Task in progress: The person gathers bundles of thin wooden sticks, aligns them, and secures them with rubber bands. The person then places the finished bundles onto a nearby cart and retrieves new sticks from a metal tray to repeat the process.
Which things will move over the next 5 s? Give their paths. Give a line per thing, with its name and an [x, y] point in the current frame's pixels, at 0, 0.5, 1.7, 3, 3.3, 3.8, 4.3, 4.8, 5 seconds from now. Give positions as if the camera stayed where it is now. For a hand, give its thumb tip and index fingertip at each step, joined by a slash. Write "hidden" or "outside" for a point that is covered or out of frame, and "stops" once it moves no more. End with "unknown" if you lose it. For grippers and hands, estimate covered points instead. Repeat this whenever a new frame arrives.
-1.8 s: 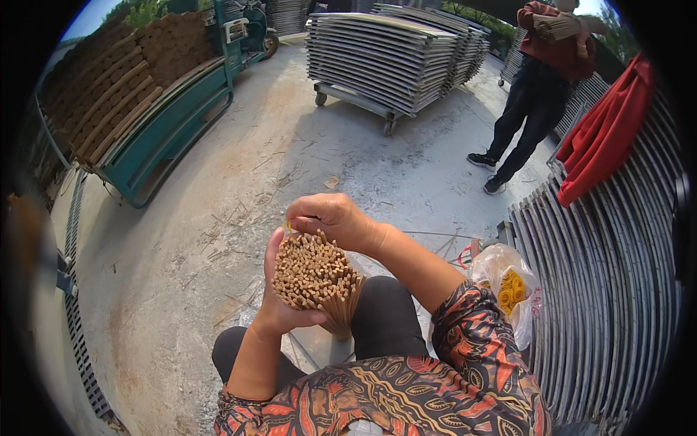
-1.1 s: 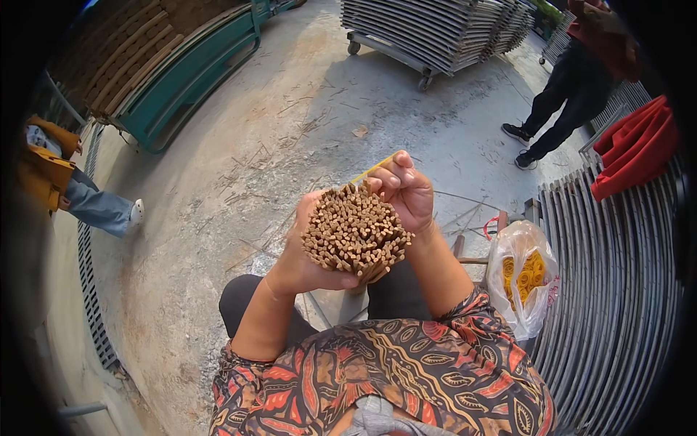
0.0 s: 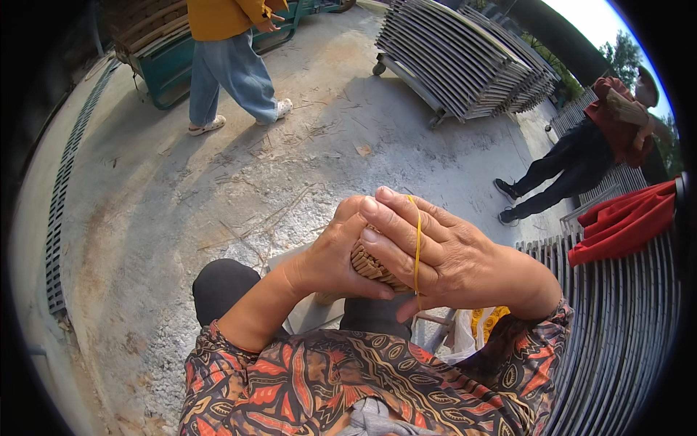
banded bundle of wooden sticks: [376, 265] [389, 247] [364, 243] [338, 241] [350, 243] [347, 242] [367, 239] [374, 241] [376, 240]
yellow rubber band: [417, 245] [354, 256] [352, 257] [369, 277] [377, 279] [376, 275] [393, 277] hidden hidden
yellow rubber band: hidden hidden hidden hidden hidden hidden [489, 272] [423, 220] [363, 178]
left hand: [382, 292]/[388, 216] [395, 262]/[371, 195] [328, 234]/[340, 211] [340, 280]/[348, 224] [337, 243]/[328, 187] [338, 243]/[308, 190] [350, 267]/[347, 183] [366, 279]/[365, 178] [371, 282]/[374, 194]
right hand: [413, 308]/[366, 238] [386, 286]/[352, 257] [366, 269]/[375, 217] [393, 275]/[403, 244] [503, 299]/[502, 296] [486, 320]/[488, 319] [490, 276]/[489, 276] [377, 182]/[378, 177] [368, 183]/[369, 174]

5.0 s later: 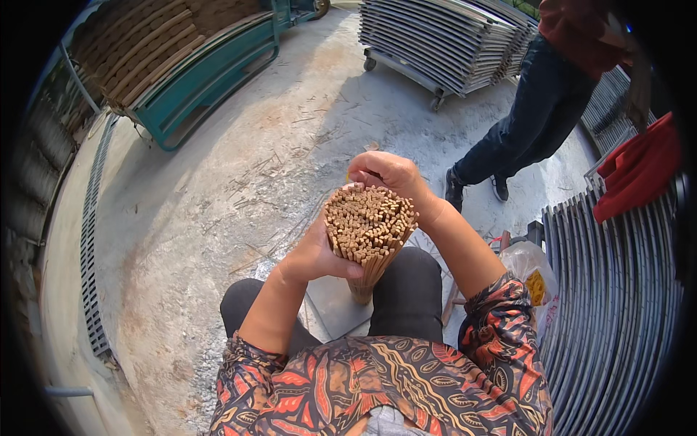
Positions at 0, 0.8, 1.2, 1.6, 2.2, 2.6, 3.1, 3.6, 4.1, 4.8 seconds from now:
banded bundle of wooden sticks: [368, 234] [378, 236] [366, 255] [361, 250] [361, 251] [350, 247] [353, 255] [349, 253] [335, 260] [258, 178]
yellow rubber band: [348, 177] [437, 210] [397, 224] [381, 250] [368, 269] [365, 263] hidden hidden hidden [181, 81]
left hand: [366, 277]/[362, 190] [375, 278]/[364, 199] [389, 277]/[381, 194] [369, 263]/[365, 207] [364, 282]/[355, 228] [374, 287]/[367, 254] [375, 295]/[367, 264] [374, 295]/[368, 263] [370, 297]/[364, 271] [301, 231]/[291, 200]
right hand: [354, 180]/[353, 171] [478, 193]/[415, 147] [389, 296]/[342, 211] [371, 269]/[345, 268] [385, 276]/[383, 207] [364, 287]/[367, 229] [356, 298]/[368, 245] [351, 298]/[365, 246] [348, 301]/[356, 257] [329, 257]/[333, 188]

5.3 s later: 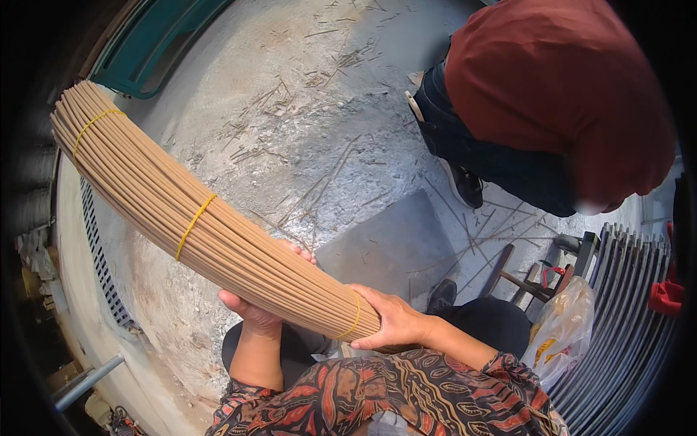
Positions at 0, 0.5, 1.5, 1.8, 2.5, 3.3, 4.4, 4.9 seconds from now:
banded bundle of wooden sticks: [198, 227] [189, 264] hidden hidden hidden hidden hidden hidden
yellow rubber band: [194, 225] [222, 284] hidden hidden hidden hidden hidden hidden
yellow rubber band: [92, 125] [103, 158] hidden hidden hidden hidden hidden hidden
left hand: [209, 301]/[273, 235] [206, 339]/[254, 259] unknown
right hand: [356, 347]/[346, 286] [341, 391]/[336, 326] unknown

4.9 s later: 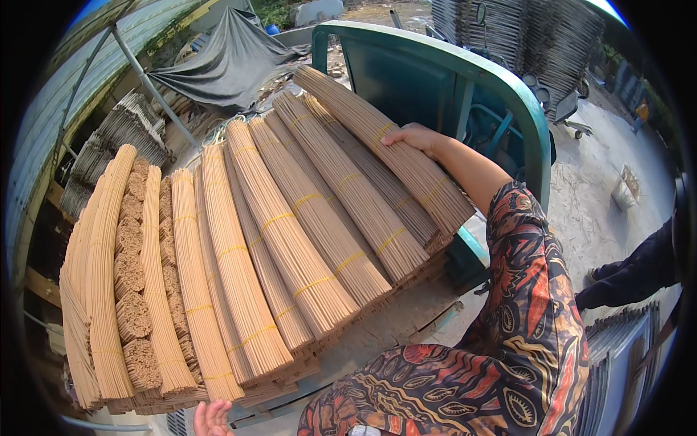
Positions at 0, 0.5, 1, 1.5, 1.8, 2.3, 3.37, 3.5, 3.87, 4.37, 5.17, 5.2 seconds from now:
banded bundle of wooden sticks: [387, 140] [384, 136] [392, 145] [408, 150] [407, 148] [429, 165] hidden hidden hidden hidden hidden hidden
yellow rubber band: [323, 87] [337, 96] [345, 103] [352, 105] [357, 103] hidden hidden hidden hidden hidden hidden hidden
left hand: [220, 427]/[201, 401] [218, 413]/[201, 388] [221, 422]/[208, 397] [214, 414]/[206, 386] [222, 413]/[214, 385] [268, 430]/[277, 401] [607, 316]/[610, 309] [616, 297]/[618, 292] [638, 263]/[641, 264] [657, 294]/[656, 296] [653, 332]/[654, 331] [653, 332]/[654, 332]
right hand: [385, 143]/[388, 145] [405, 180]/[397, 149] [417, 178]/[417, 149] [472, 180]/[479, 165] [467, 179]/[472, 164] [472, 289]/[469, 286] [590, 387]/[592, 384] [600, 376]/[602, 374] [600, 372]/[599, 379] [597, 378]/[599, 388] [589, 377]/[588, 382] [590, 373]/[589, 378]

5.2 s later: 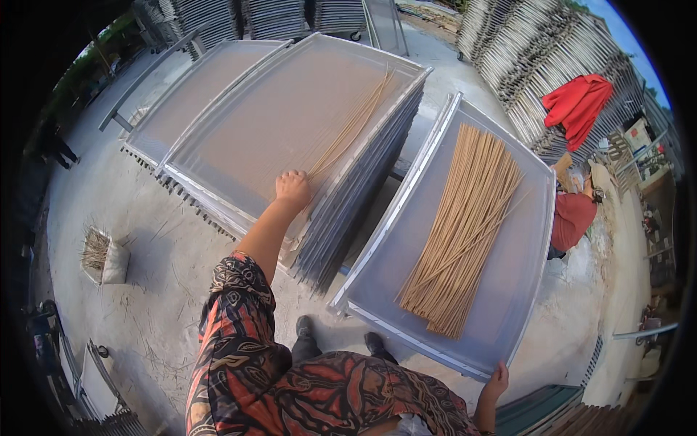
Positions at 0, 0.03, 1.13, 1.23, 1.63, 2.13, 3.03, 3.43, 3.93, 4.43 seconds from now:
few stray wooden sticks: [351, 128] [355, 128] [100, 231] [91, 243] [110, 194] [113, 193] [66, 250] hidden hidden hidden
left hand: [311, 187]/[303, 178] [310, 185]/[305, 178] [151, 326]/[148, 322] [145, 328]/[143, 325] [136, 301]/[130, 297] [137, 304]/[134, 300] [85, 270]/[88, 270] [81, 265]/[80, 266] [107, 244]/[110, 235] [127, 277]/[136, 268]
right hand: [497, 369]/[498, 361] [495, 374]/[496, 366] [287, 249]/[280, 247] [257, 247]/[251, 242] [115, 245]/[137, 232] [94, 182]/[94, 193] [77, 219]/[81, 221] [91, 241]/[96, 237] [165, 280]/[168, 282] [197, 370]/[199, 371]

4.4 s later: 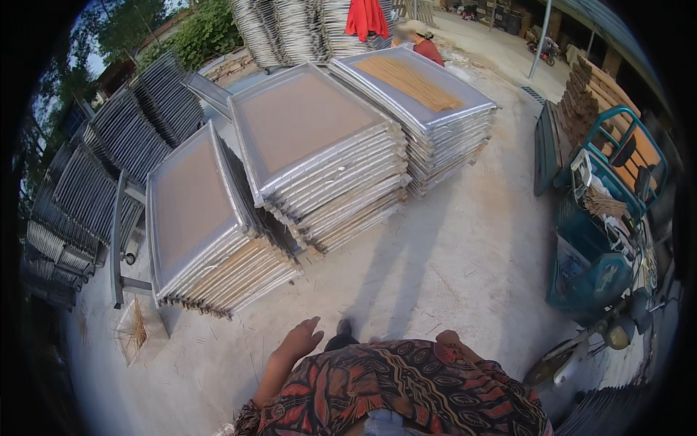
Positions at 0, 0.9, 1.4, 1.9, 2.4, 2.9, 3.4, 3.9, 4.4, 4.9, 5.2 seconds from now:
large bunch of loose wooden sticks: [408, 82] [408, 82] [408, 82] [408, 82] [408, 82] [407, 78] [404, 75] [410, 44] [436, 21] [513, 52] [531, 61]
left hand: [321, 334]/[316, 319] [421, 158]/[419, 155] [426, 112]/[416, 115] [444, 110]/[440, 115] [390, 96]/[384, 104] [393, 80]/[394, 90] [394, 80]/[396, 88] [402, 47]/[396, 51] [430, 23]/[420, 23] [499, 47]/[493, 40] [519, 56]/[513, 50]
right hand: [438, 344]/[438, 343] [487, 272]/[484, 278] [517, 219]/[515, 222] [492, 132]/[490, 136] [440, 88]/[439, 95] [405, 78]/[402, 89] [402, 77]/[399, 85] [406, 47]/[400, 49] [438, 28]/[434, 21] [511, 51]/[509, 42] [531, 59]/[529, 52]

